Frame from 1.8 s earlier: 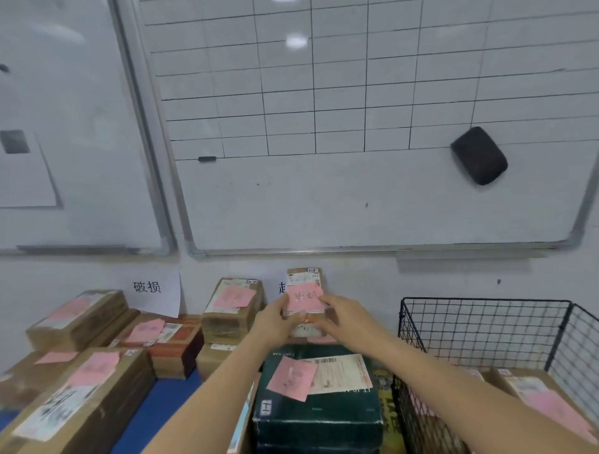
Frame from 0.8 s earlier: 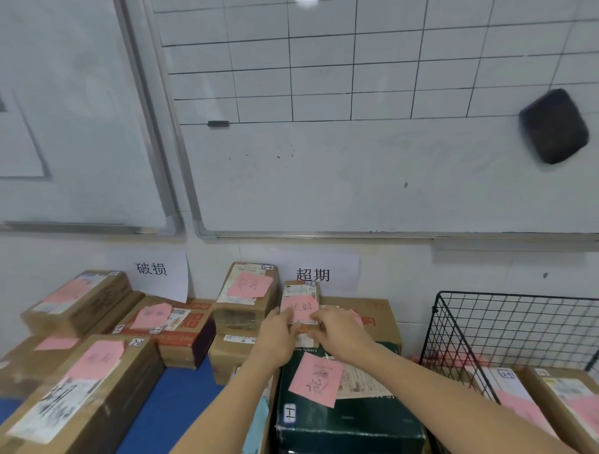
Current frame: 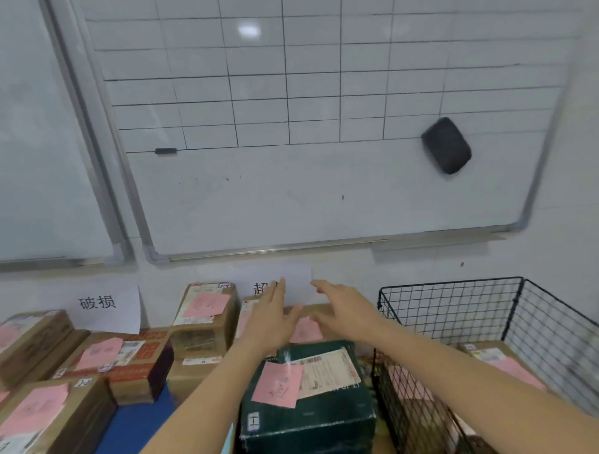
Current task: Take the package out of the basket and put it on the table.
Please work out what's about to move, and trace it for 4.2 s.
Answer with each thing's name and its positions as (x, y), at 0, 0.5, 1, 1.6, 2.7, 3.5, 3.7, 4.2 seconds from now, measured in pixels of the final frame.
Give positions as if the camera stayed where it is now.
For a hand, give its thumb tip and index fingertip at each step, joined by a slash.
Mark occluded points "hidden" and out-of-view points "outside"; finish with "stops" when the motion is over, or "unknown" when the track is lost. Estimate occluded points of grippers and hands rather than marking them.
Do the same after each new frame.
medium cardboard box with barcode label and pink note: (505, 367) (505, 367) (505, 367) (504, 377) (515, 361) (487, 372) (494, 377) (509, 366)
left hand: (300, 301)/(281, 274) (451, 315)/(415, 272) (509, 350)/(469, 313) (524, 388)/(491, 350) (523, 372)/(495, 336) (497, 383)/(466, 347) (513, 385)/(464, 347) (506, 374)/(470, 342)
right hand: (309, 312)/(310, 276) (487, 323)/(487, 289) (534, 362)/(526, 330) (529, 394)/(521, 361) (519, 380)/(527, 339) (507, 395)/(489, 361) (512, 394)/(494, 360) (528, 388)/(505, 350)

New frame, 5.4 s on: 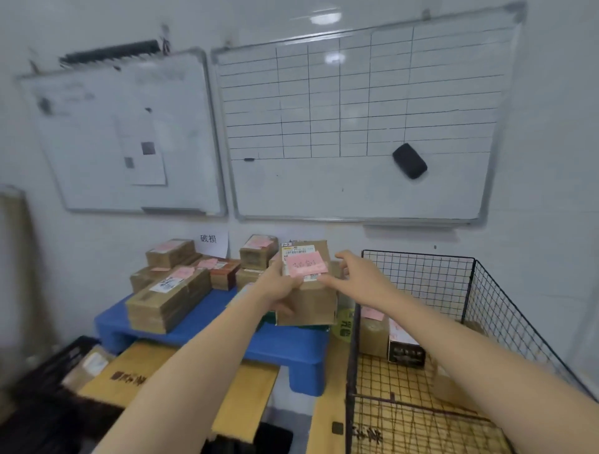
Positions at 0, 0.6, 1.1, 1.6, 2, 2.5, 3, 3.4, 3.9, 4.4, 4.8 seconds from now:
medium cardboard box with barcode label and pink note: (307, 279) (287, 323) (276, 334) (275, 337) (274, 337) (276, 321) stops
white and black box with pink note: (406, 344) (406, 344) (406, 344) (406, 344) (406, 344) (406, 344) (406, 344) (406, 344) (406, 344) (409, 322) (420, 322)
left hand: (300, 279)/(292, 258) (280, 319)/(276, 300) (262, 330)/(266, 308) (266, 329)/(266, 310) (270, 325)/(269, 307) (290, 263)/(282, 250) (394, 250)/(385, 242) (424, 270)/(409, 263) (414, 312)/(402, 298) (412, 330)/(396, 311) (426, 331)/(411, 313)
right hand: (317, 277)/(332, 253) (273, 326)/(284, 302) (259, 339)/(274, 321) (259, 338)/(274, 319) (258, 336)/(272, 312) (290, 274)/(302, 252) (400, 279)/(415, 258) (433, 292)/(441, 275) (420, 315)/(421, 303) (412, 331)/(416, 317) (422, 333)/(427, 319)

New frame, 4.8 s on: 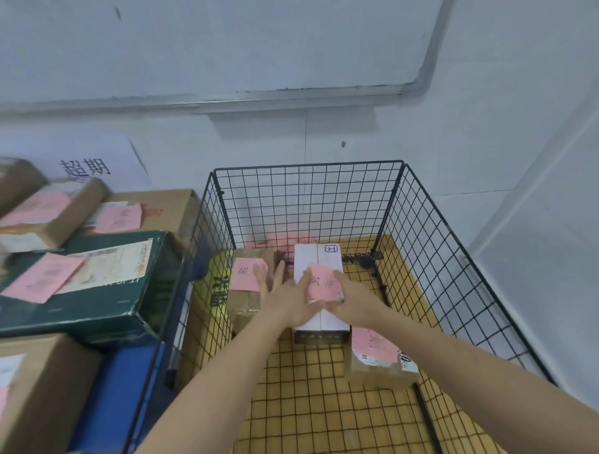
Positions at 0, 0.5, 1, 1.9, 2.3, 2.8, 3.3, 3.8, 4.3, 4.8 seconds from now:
white and black box with pink note: (320, 290) (329, 246) (274, 239) (7, 256) outside outside outside outside outside outside
left hand: (329, 296)/(309, 262) (335, 274)/(308, 217) (290, 277)/(249, 190) (44, 283)/outside outside outside outside outside outside outside
right hand: (324, 299)/(332, 268) (333, 269)/(353, 220) (273, 279)/(314, 201) (9, 311)/(67, 170) outside outside outside outside outside outside

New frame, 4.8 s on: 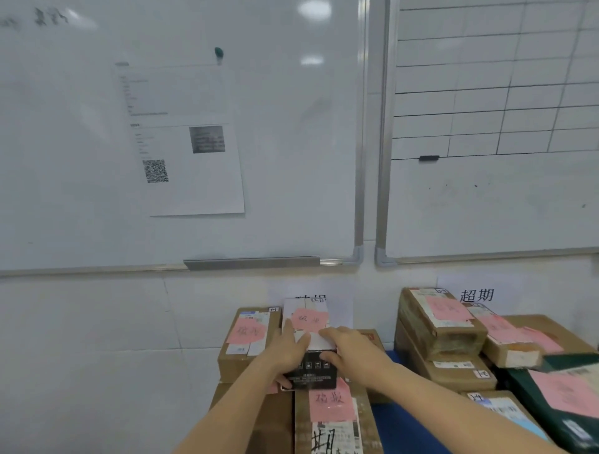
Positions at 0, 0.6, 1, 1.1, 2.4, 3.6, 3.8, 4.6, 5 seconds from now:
left hand: (308, 331)/(287, 315) (302, 315)/(284, 295) (333, 326)/(318, 291) (345, 325)/(330, 291) outside outside outside outside outside
right hand: (318, 348)/(317, 325) (322, 345)/(328, 305) (351, 338)/(358, 296) (368, 337)/(374, 295) outside outside outside outside outside

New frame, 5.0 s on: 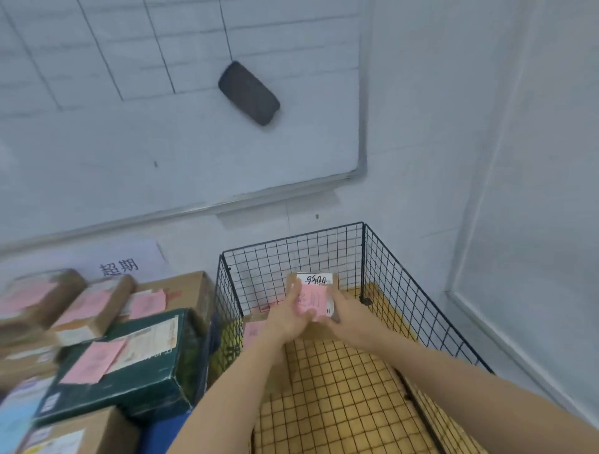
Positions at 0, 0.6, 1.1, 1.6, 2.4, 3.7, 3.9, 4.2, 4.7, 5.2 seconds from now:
small cardboard box marked 9500: (314, 302) hidden hidden hidden (282, 244) (220, 232) (175, 229) (127, 250) (133, 270) (145, 278)

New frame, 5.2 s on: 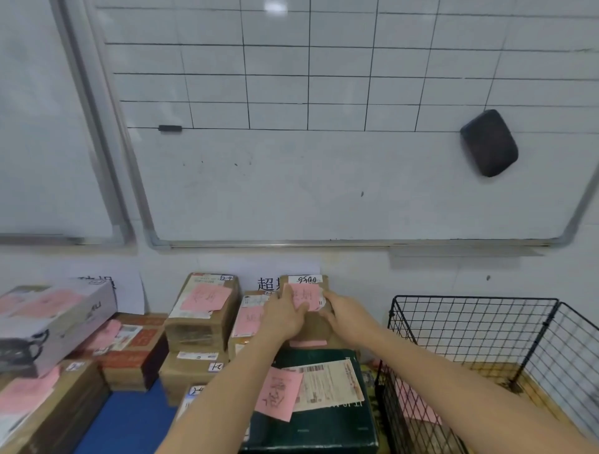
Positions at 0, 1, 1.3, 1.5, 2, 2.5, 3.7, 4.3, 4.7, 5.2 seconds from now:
taped plain brown box with pink note: (416, 412) (416, 412) (416, 412) (416, 412) (422, 417) (429, 417) (482, 326) (399, 304) (195, 394) (24, 432)
left hand: (306, 302)/(290, 285) (429, 305)/(397, 271) (493, 334)/(456, 294) (487, 359)/(450, 321) (432, 414)/(408, 367) (444, 427)/(421, 389) (505, 344)/(465, 303) (412, 329)/(374, 271) (181, 447)/(149, 358) outside
right hand: (319, 307)/(317, 290) (445, 324)/(449, 292) (505, 363)/(499, 328) (499, 381)/(488, 348) (459, 417)/(445, 394) (455, 417)/(441, 394) (549, 341)/(531, 297) (491, 334)/(470, 277) outside/(256, 365) outside/(53, 394)

